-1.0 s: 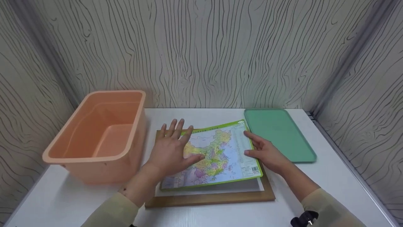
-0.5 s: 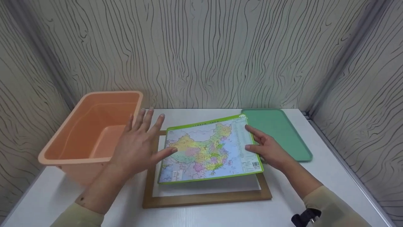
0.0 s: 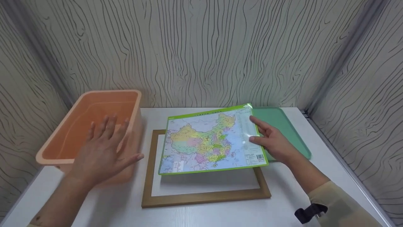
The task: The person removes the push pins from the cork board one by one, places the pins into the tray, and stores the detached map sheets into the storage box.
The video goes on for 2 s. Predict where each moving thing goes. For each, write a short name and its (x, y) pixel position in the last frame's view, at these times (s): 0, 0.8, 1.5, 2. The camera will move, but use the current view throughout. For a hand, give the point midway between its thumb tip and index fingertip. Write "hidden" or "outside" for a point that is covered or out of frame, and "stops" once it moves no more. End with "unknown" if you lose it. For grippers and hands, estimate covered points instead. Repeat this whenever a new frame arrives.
left hand: (140, 143) (126, 185) (133, 209) (143, 214)

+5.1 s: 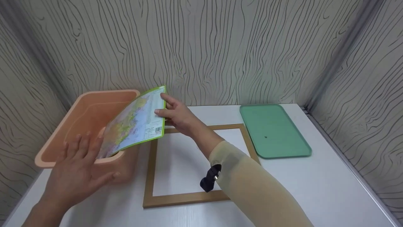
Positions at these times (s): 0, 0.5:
right hand: (163, 107) (156, 111)

